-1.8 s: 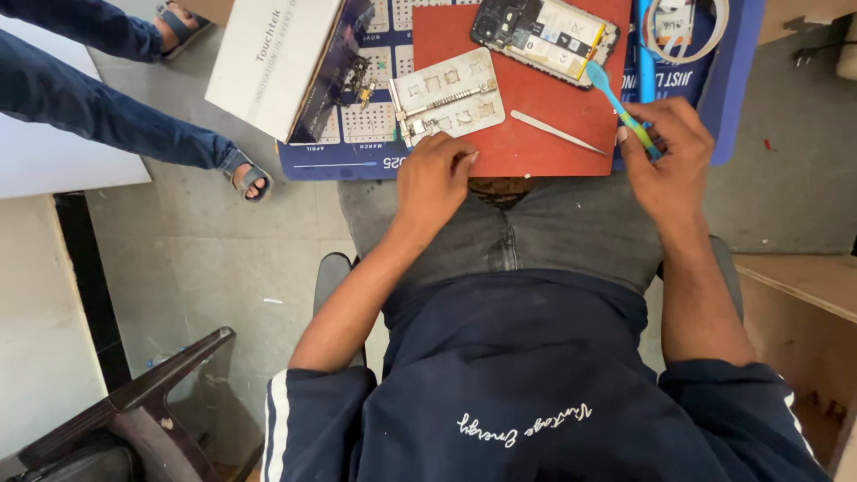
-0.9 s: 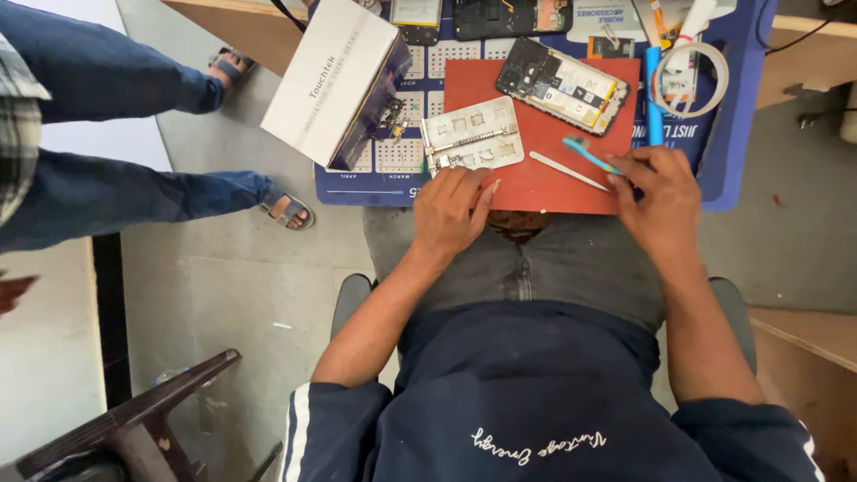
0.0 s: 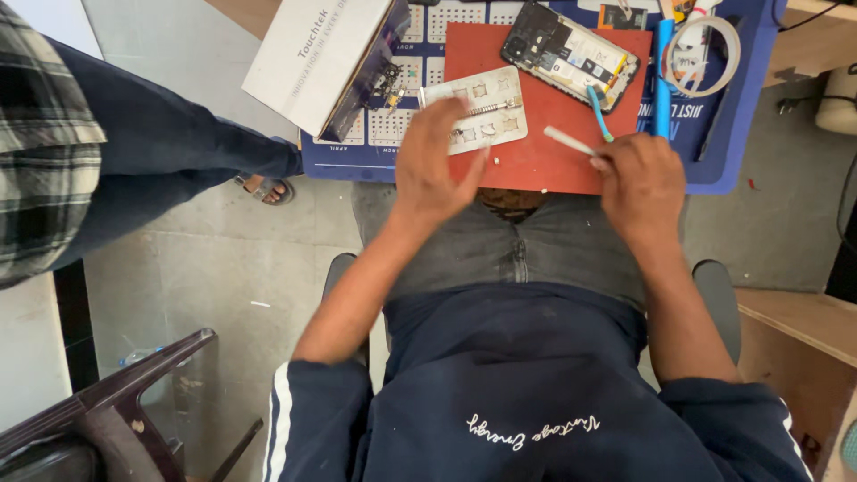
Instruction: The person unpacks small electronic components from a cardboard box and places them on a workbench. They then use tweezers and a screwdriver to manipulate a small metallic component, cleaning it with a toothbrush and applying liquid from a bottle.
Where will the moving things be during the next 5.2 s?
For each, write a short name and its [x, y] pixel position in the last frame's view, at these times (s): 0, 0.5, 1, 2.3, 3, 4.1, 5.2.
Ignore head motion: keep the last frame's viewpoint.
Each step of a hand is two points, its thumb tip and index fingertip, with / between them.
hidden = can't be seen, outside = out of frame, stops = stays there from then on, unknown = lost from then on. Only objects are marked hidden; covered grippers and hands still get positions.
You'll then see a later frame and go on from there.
metal tweezers: [578, 146] [620, 147] [676, 170] [625, 214] [604, 214] [603, 213] [644, 194]
small blue plastic cup: hidden hidden hidden [517, 153] [524, 159] [524, 160] [488, 45]
right hand: [583, 144]/[589, 139] [593, 145]/[655, 55] [642, 149]/[664, 139] [609, 205]/[624, 195] [584, 207]/[594, 196] [583, 208]/[590, 198] [628, 180]/[633, 174]

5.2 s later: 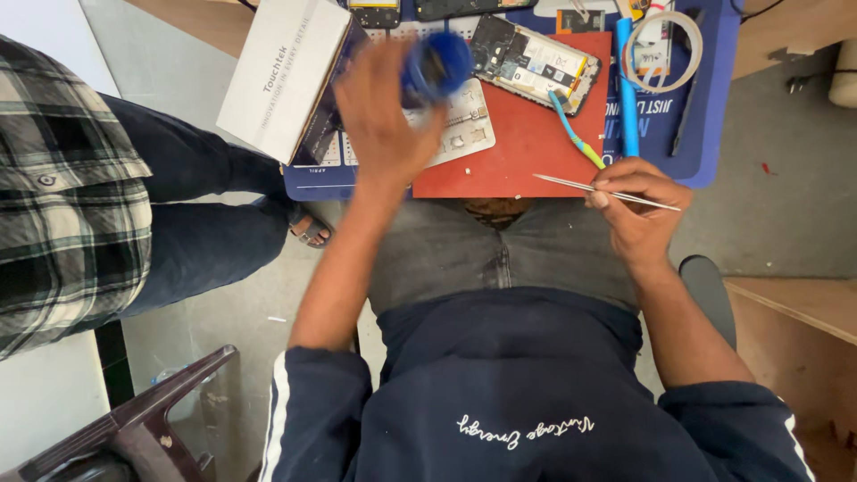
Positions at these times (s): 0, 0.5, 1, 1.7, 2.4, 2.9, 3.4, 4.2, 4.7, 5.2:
metal tweezers: [607, 191] [610, 168] [563, 140] [557, 171] [547, 180] [531, 170] [525, 172] [510, 185] stops
right hand: [587, 180]/[591, 174] [591, 152]/[596, 142] [573, 159]/[563, 126] [553, 170]/[553, 150] [546, 179]/[548, 164] [533, 174]/[534, 164] [527, 177]/[530, 172] [506, 185]/[510, 180] [497, 182]/[501, 176] [509, 194]/[512, 187]

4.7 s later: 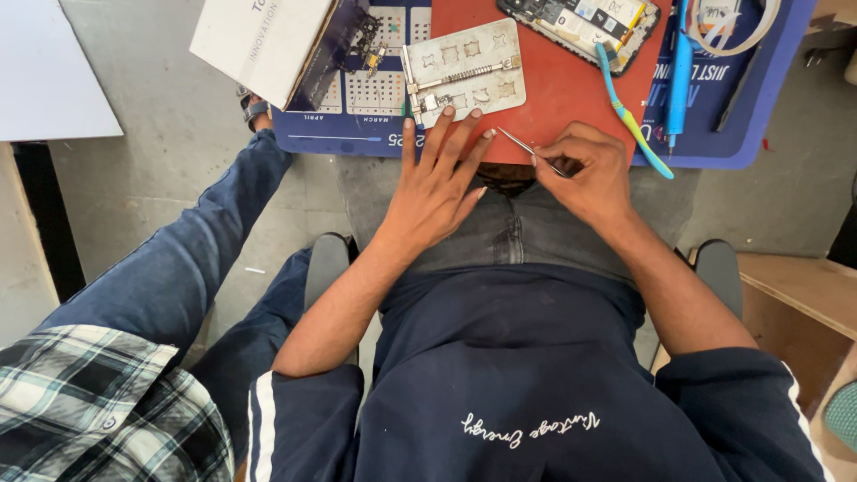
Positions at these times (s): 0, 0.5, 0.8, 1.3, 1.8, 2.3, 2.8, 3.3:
metal tweezers: [533, 153] [531, 156] [531, 156] [530, 157] [532, 156] [530, 157] [555, 146] [556, 146]
left hand: [484, 194]/[491, 128] [471, 181]/[490, 126] [472, 188]/[490, 127] [473, 195]/[491, 129] [474, 189]/[492, 128] [471, 184]/[493, 124] stops
right hand: [525, 148]/[529, 142] [532, 162]/[536, 154] [534, 164]/[539, 157] [534, 164]/[538, 157] [534, 162]/[538, 155] [525, 157]/[531, 149] [547, 143]/[555, 136] [550, 144]/[558, 137]

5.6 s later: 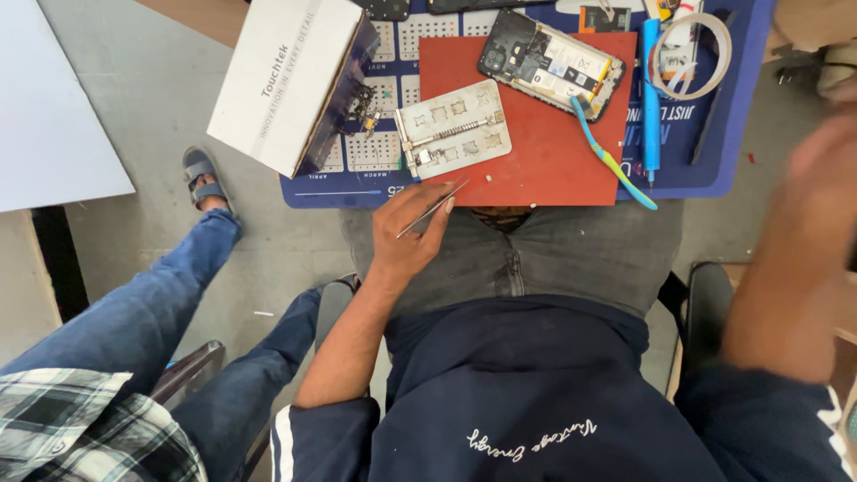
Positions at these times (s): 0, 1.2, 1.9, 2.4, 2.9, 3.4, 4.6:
metal tweezers: [433, 209] [435, 210] [451, 216] [455, 215] [448, 211] stops
left hand: [451, 194]/[452, 179] [452, 199]/[454, 183] [468, 211]/[470, 200] [473, 212]/[476, 200] [465, 207]/[468, 196] stops
right hand: [817, 52]/[813, 41] [545, 169]/[553, 161] [556, 174]/[570, 177] [553, 175]/[567, 175] [554, 180]/[562, 183] [564, 197]/[575, 192] [564, 185]/[574, 182]

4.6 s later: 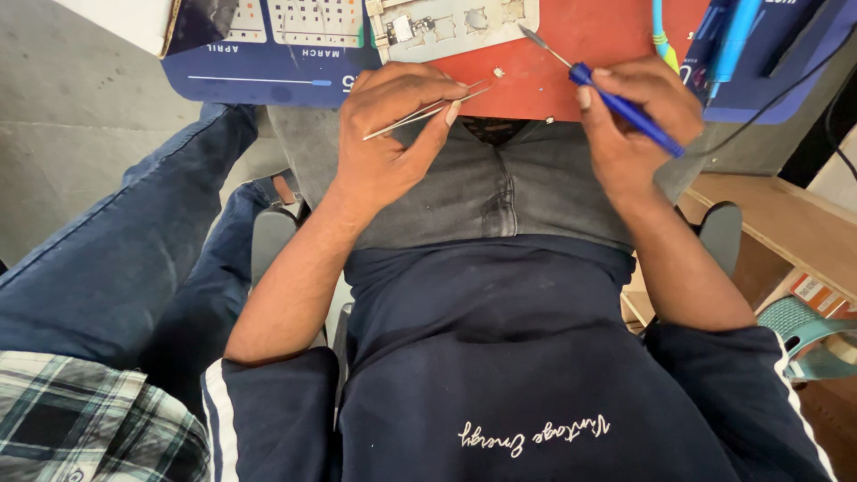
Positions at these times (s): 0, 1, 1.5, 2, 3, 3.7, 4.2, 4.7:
blue corded soldering iron: [603, 92] [594, 110] [626, 103] [614, 103] stops
right hand: [586, 84]/[603, 81] [577, 100]/[582, 98] [605, 92]/[620, 83] [588, 95]/[602, 87] [581, 98]/[589, 91] stops

